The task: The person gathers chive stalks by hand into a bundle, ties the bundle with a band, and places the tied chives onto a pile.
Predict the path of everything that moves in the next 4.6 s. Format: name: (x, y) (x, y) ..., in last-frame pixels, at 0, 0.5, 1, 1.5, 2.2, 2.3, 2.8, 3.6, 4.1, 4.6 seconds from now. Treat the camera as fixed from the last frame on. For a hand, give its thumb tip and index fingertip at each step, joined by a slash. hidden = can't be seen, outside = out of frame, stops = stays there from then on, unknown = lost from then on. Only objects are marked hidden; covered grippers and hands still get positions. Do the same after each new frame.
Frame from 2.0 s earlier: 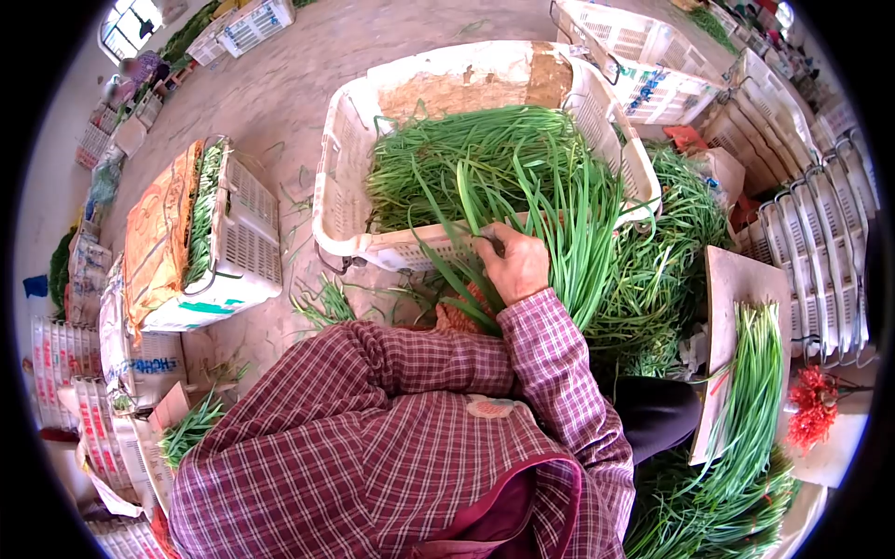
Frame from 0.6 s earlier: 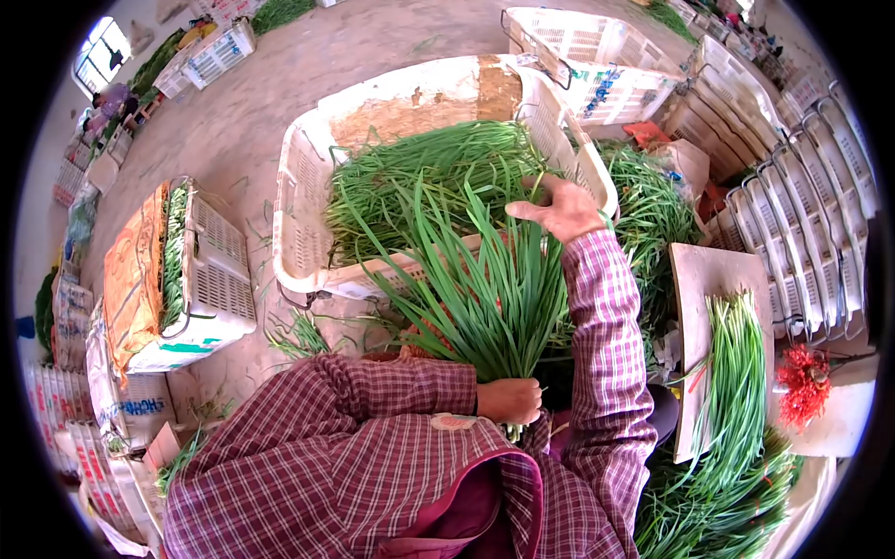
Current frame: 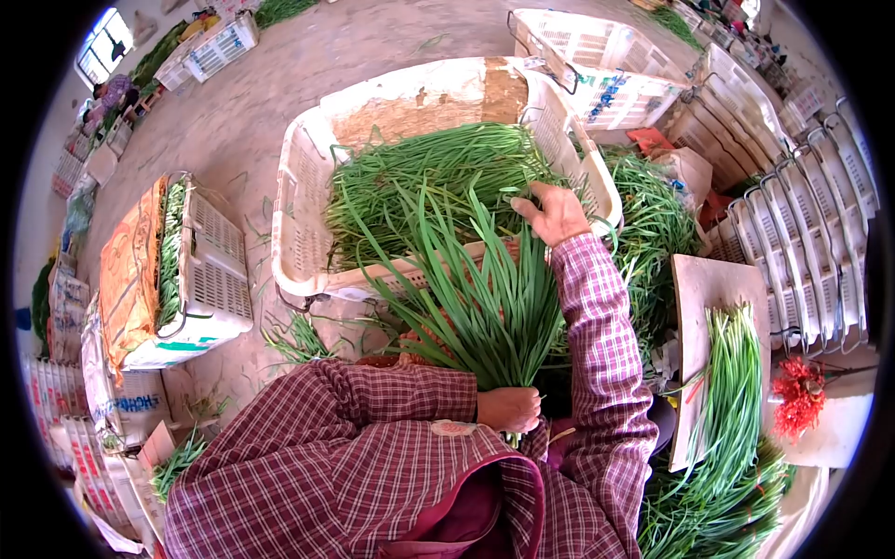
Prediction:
bunch of green chives: (496, 321) (503, 318) (691, 391) (716, 461) (574, 352) (554, 351) (512, 344) (571, 320) (545, 375) (554, 419)
left hand: (523, 422)/(519, 415) (523, 427)/(523, 421) (733, 390)/(742, 359) (785, 421)/(796, 391) (624, 283)/(634, 268) (592, 288)/(611, 284) (538, 276)/(582, 258) (590, 294)/(591, 234) (591, 337)/(609, 296) (587, 384)/(603, 350)
right hand: (515, 204)/(529, 198) (664, 166)/(668, 169) (770, 362)/(764, 313) (788, 394)/(796, 393) (617, 342)/(608, 298) (595, 327)/(562, 315) (550, 319)/(528, 299) (543, 331)/(597, 294) (601, 367)/(654, 303) (575, 331)/(571, 313)

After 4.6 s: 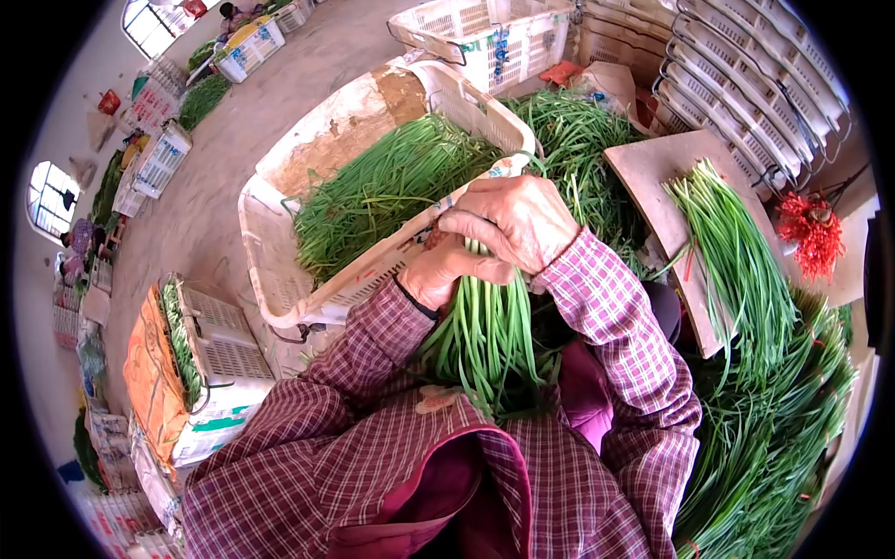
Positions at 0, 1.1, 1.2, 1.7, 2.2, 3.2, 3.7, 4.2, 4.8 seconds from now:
bunch of green chives: (489, 321) (398, 114) (391, 121) (571, 80) (839, 174) (749, 196) (735, 235) (745, 237) (752, 258)
left hand: (503, 274)/(512, 241) (257, 20)/(268, 6) (248, 23)/(259, 10) (594, 7)/outside unknown
right hand: (456, 228)/(454, 218) (608, 269)/(609, 259) (620, 261)/(625, 250) (498, 173)/(636, 33) (814, 205)/(853, 171) (759, 214)/(766, 185) (734, 235)/(737, 214) (738, 238)/(765, 199) (722, 252)/(751, 216)

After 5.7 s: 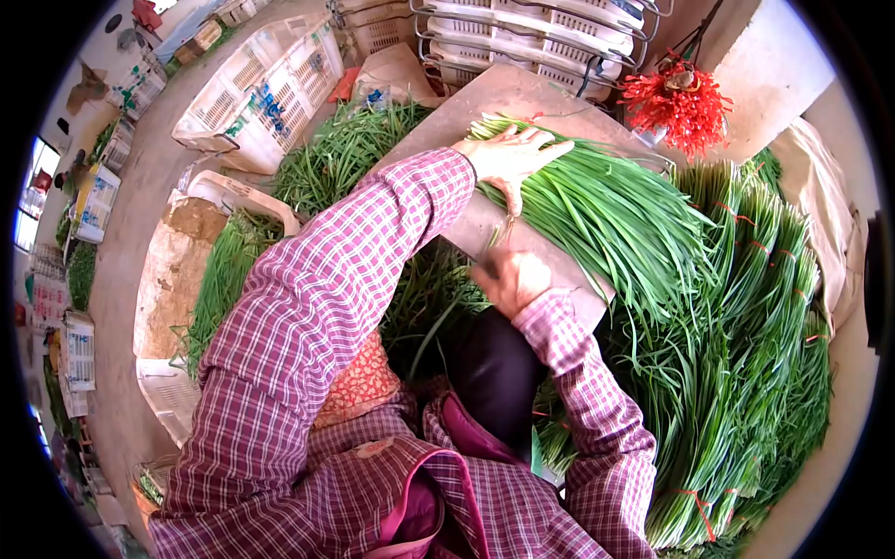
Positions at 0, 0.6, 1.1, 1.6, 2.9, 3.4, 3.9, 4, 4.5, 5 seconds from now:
bunch of green chives: (587, 198) (589, 198) (593, 198) (600, 193) (615, 201) (615, 202) (615, 200) (614, 200) (613, 199) (613, 189)
red tie band: (512, 256) (512, 256) (512, 256) (515, 220) (541, 186) (541, 186) (541, 186) (536, 188) (535, 184) (523, 197)
left hand: (509, 216)/(572, 145) (513, 206)/(570, 143) (515, 204)/(571, 143) (518, 199)/(572, 144) (518, 205)/(574, 146) (519, 205)/(574, 144) (517, 201)/(572, 144) (516, 202)/(571, 145) (525, 207)/(552, 140) (536, 122)/(533, 111)
right hand: (473, 273)/(487, 270) (509, 231)/(530, 234) (524, 241)/(518, 232) (520, 227)/(524, 217) (609, 242)/(619, 252) (634, 289)/(630, 296) (560, 201)/(570, 191) (552, 185)/(560, 183) (554, 155)/(560, 146) (554, 163)/(563, 148)

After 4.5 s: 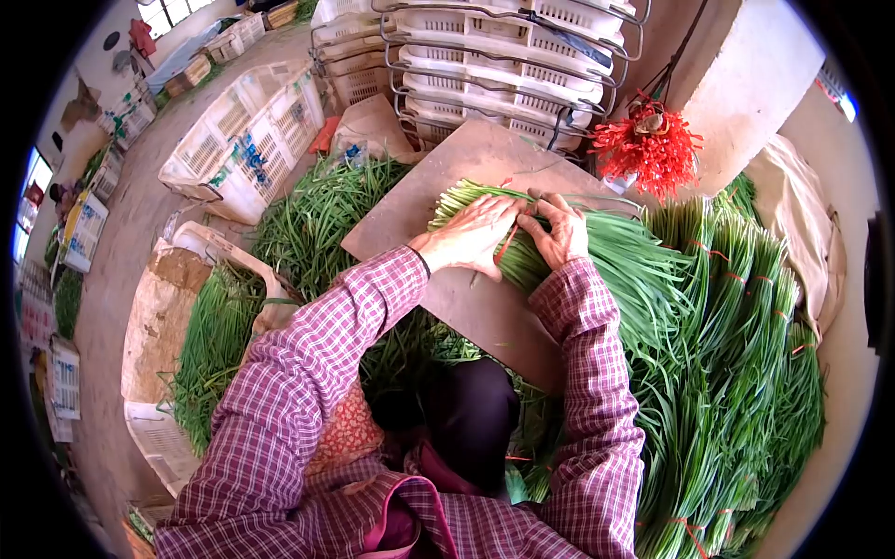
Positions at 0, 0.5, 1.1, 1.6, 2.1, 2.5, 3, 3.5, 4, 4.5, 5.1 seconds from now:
bunch of green chives: (580, 259) (580, 248) (567, 251) (571, 249) (574, 276) (566, 330) (555, 332) (557, 332) (556, 331) stops
red tie band: (505, 246) (494, 257) (498, 265) (494, 261) (494, 284) (507, 342) (507, 339) (506, 339) (507, 340) (505, 344) (502, 358)
left hand: (494, 272)/(520, 204) (506, 180)/(503, 169) (522, 194)/(520, 186) (522, 200)/(517, 191) (538, 223)/(531, 219) (525, 296)/(522, 291) (510, 299)/(510, 294) (509, 305)/(509, 299) (507, 310)/(509, 306) (501, 316)/(505, 309) (500, 346)/(518, 312)
right hand: (521, 220)/(528, 209) (522, 227)/(530, 211) (518, 234)/(525, 224) (522, 234)/(529, 228) (516, 263)/(522, 256) (528, 324)/(539, 322) (515, 319)/(530, 317) (513, 322)/(528, 319) (512, 324)/(527, 320) (515, 324)/(532, 322) (518, 332)/(534, 322)

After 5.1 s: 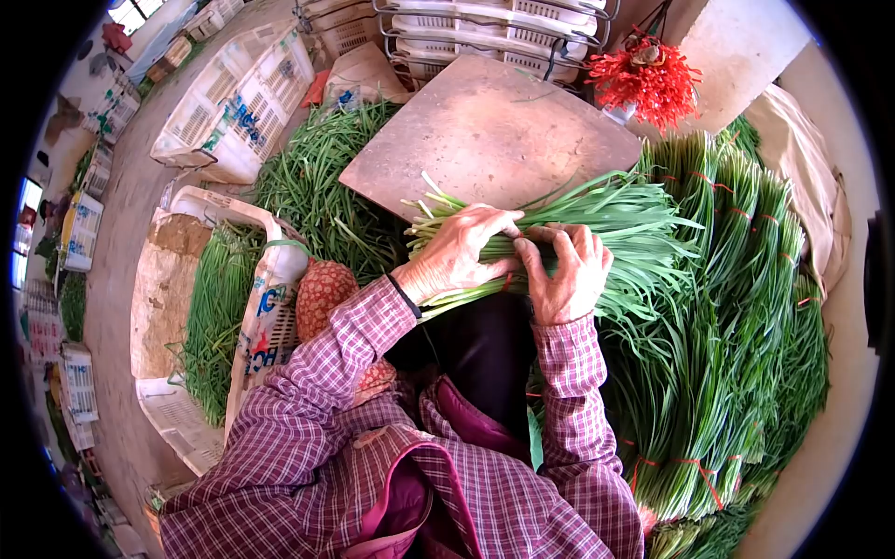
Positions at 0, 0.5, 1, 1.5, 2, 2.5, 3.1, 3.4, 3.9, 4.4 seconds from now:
bunch of green chives: (557, 238) (555, 237) (554, 227) (546, 198) (551, 193) stops
red tie band: (509, 277) (501, 218) (507, 235) (502, 199) (482, 207) (487, 195) (493, 180) (496, 172) (498, 175) (509, 176)
left hand: (506, 262)/(522, 224) (494, 273)/(504, 184) (455, 273)/(477, 207) (459, 201)/(463, 194) (500, 129)/(496, 114) (516, 138)/(508, 140) (513, 142)/(507, 142) (478, 194)/(474, 183) (494, 221)/(486, 208) (511, 237)/(505, 219)
right hand: (524, 243)/(539, 233) (511, 235)/(514, 228) (511, 207)/(520, 202) (515, 137)/(517, 138) (517, 124)/(516, 127) (522, 120)/(522, 122) (515, 128)/(519, 127) (510, 124)/(508, 127) (510, 123)/(507, 125) (517, 133)/(511, 137)

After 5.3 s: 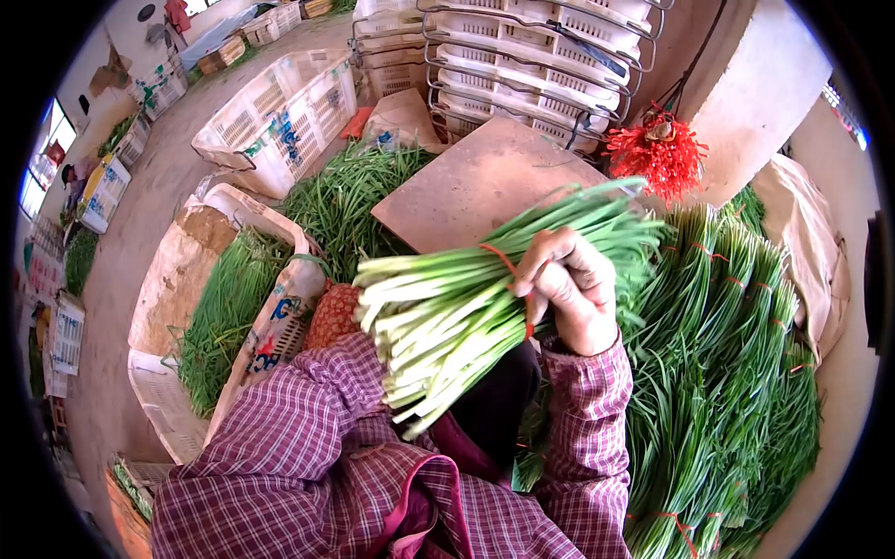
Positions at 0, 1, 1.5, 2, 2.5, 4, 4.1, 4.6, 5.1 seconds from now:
bunch of green chives: (517, 273) (557, 166) (577, 134) (585, 149) (610, 189) (582, 250) stops
red tie band: (509, 268) (513, 250) (561, 222) (557, 223) (562, 225) (553, 241) stops
left hand: (518, 240)/(552, 260) (472, 251)/(458, 173) (557, 213)/(555, 155) (572, 198)/(572, 156) (628, 173)/(623, 167) (518, 212)/(523, 191) (508, 233)/(516, 207) (343, 144)/(337, 139) (514, 265)/(537, 187)
right hand: (542, 268)/(529, 274) (571, 235)/(573, 225) (612, 189)/(603, 189) (618, 197)/(612, 196) (631, 249)/(625, 242) (559, 188)/(553, 188) stops

